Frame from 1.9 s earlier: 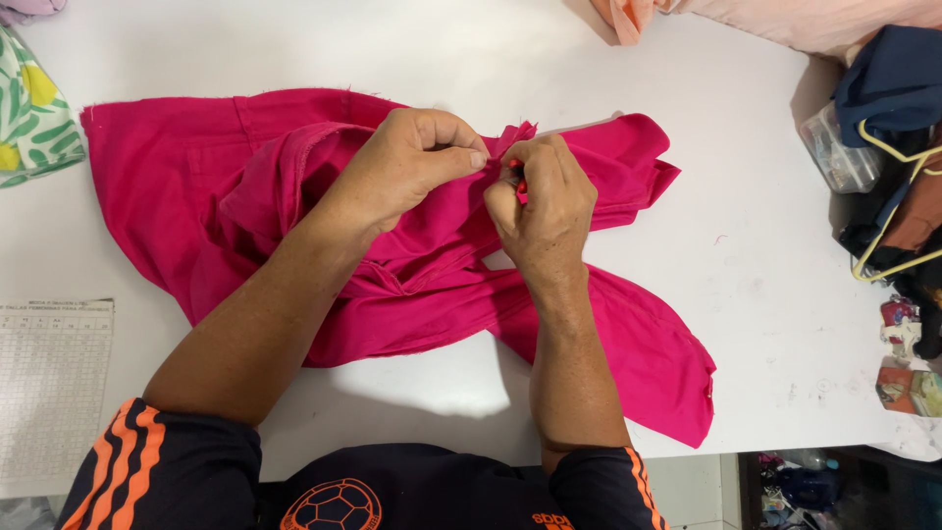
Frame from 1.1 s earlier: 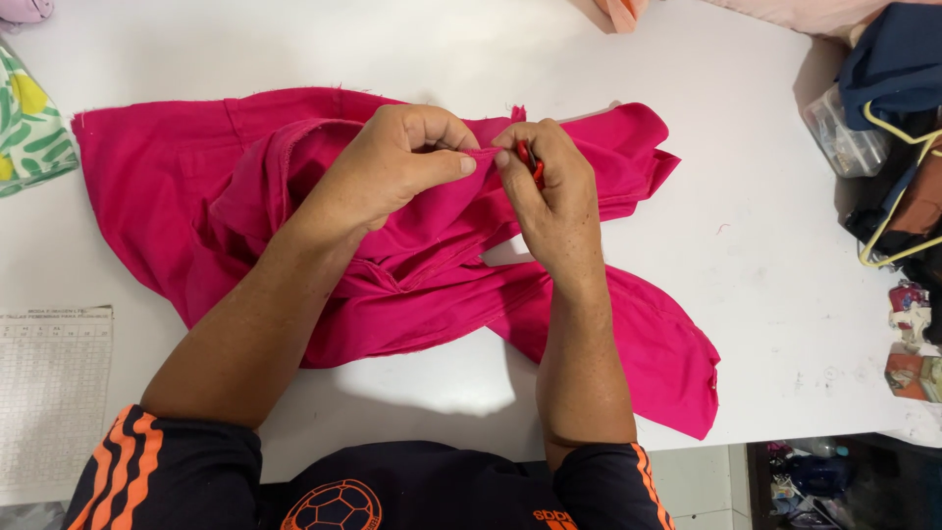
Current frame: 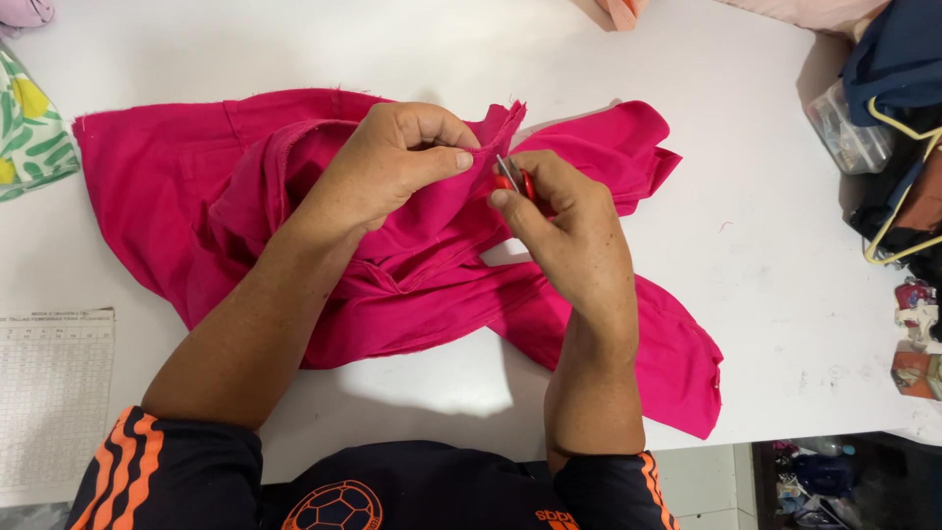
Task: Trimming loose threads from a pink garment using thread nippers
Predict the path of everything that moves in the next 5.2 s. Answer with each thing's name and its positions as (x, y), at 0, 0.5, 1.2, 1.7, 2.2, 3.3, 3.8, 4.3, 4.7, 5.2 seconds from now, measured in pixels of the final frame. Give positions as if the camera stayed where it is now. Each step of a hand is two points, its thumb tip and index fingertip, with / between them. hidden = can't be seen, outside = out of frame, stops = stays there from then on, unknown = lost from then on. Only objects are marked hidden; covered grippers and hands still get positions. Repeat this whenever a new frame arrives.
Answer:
red thread nippers: (512, 181) (499, 183) (495, 181) (494, 180) (494, 179) (494, 181) (494, 180) (495, 177) (496, 176) (506, 201)
right hand: (496, 194)/(496, 179) (484, 202)/(478, 175) (485, 199)/(473, 180) (486, 198)/(474, 179) (485, 196)/(480, 191) (481, 202)/(472, 180) (483, 202)/(474, 179) (480, 189)/(475, 175) (476, 188)/(475, 177) (503, 178)/(474, 181)

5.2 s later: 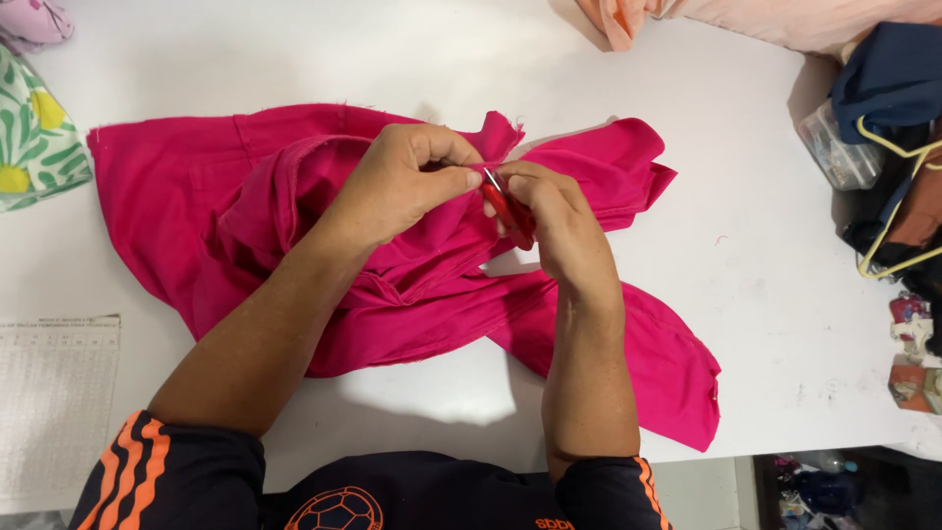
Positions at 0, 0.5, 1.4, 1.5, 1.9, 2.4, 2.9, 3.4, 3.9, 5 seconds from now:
red thread nippers: (508, 211) (500, 205) (528, 177) (530, 177) (529, 170) (545, 169) (584, 97) (768, 453) (669, 259) (548, 192)
left hand: (482, 183)/(491, 172) (478, 183)/(491, 173) (473, 178)/(486, 166) (474, 180)/(488, 168) (476, 178)/(490, 163) (469, 170)/(481, 156) (460, 161)/(471, 153) (457, 152)/(468, 143) (429, 155)/(436, 140) (491, 192)/(498, 189)
right hand: (505, 188)/(477, 190) (498, 181)/(487, 203) (489, 165)/(489, 162) (494, 165)/(492, 166) (500, 171)/(496, 172) (511, 160)/(509, 164) (561, 101)/(556, 103) (683, 399)/(674, 422) (576, 161)/(572, 163) (513, 182)/(511, 174)

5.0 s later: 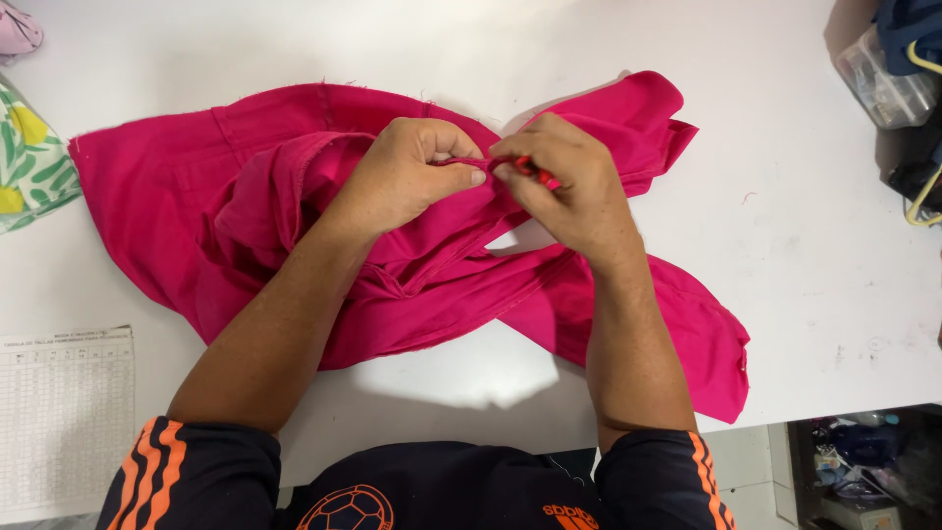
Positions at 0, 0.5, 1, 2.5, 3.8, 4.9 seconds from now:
red thread nippers: (537, 172) (534, 176) (549, 160) (571, 160) (547, 203) (506, 178)
left hand: (478, 176)/(485, 171) (476, 180)/(488, 177) (478, 185)/(492, 176) (456, 166)/(477, 160) (464, 155)/(481, 145) (475, 159)/(491, 157)
right hand: (498, 164)/(495, 156) (505, 165)/(499, 163) (521, 153)/(517, 154) (529, 164)/(536, 168) (526, 170)/(527, 159) (486, 195)/(489, 187)

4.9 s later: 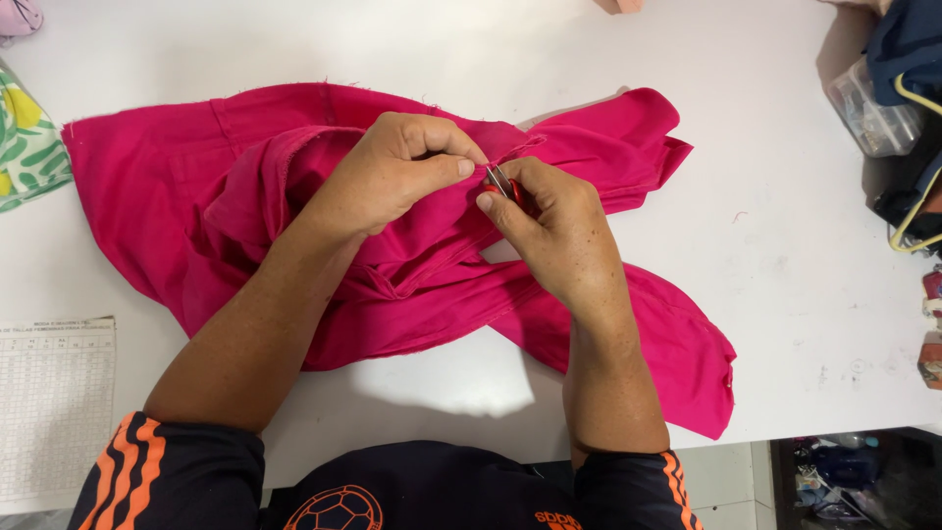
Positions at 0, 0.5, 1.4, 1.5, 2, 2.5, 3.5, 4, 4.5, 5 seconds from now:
red thread nippers: (503, 185) (501, 183) (509, 215) (507, 213) (518, 183) (507, 190) (503, 187) stops
left hand: (474, 165)/(490, 163) (477, 167)/(488, 170) (472, 175)/(489, 182) (471, 171)/(488, 174) (470, 165)/(488, 159) (471, 169)/(488, 165) (472, 172)/(486, 169) (471, 167)/(488, 165) (472, 163)/(487, 158) (470, 159)/(486, 152)
right hand: (483, 201)/(486, 193) (482, 198)/(488, 194) (505, 180)/(482, 193) (500, 178)/(479, 189) (503, 194)/(485, 186) (494, 202)/(480, 199) (491, 204)/(480, 201) (490, 200)/(480, 200) stops

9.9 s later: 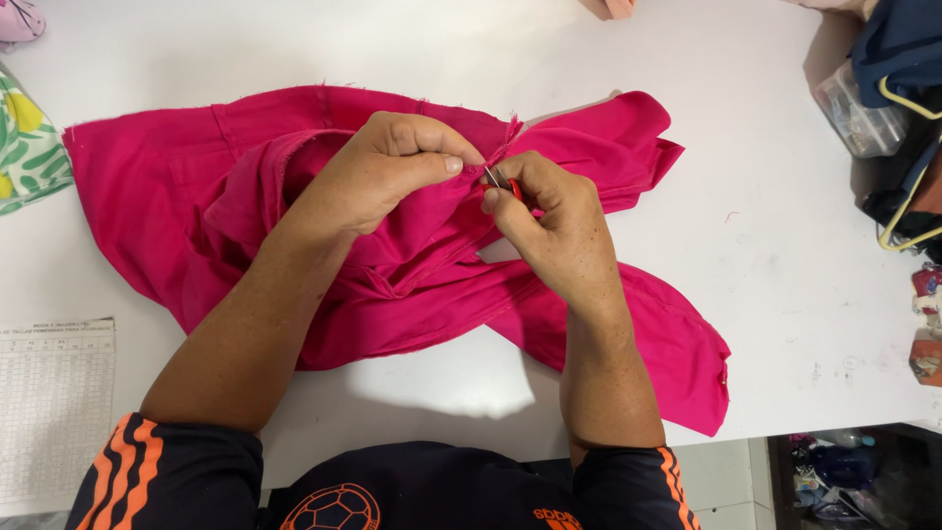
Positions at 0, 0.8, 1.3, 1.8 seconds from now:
red thread nippers: (502, 185) (505, 184) (510, 210) (517, 208)
left hand: (468, 166)/(492, 153) (472, 176)/(491, 165) (474, 188)/(491, 184) (467, 187)/(484, 188)
right hand: (490, 193)/(487, 195) (495, 190)/(495, 191) (492, 191)/(499, 183) (524, 167)/(520, 147)

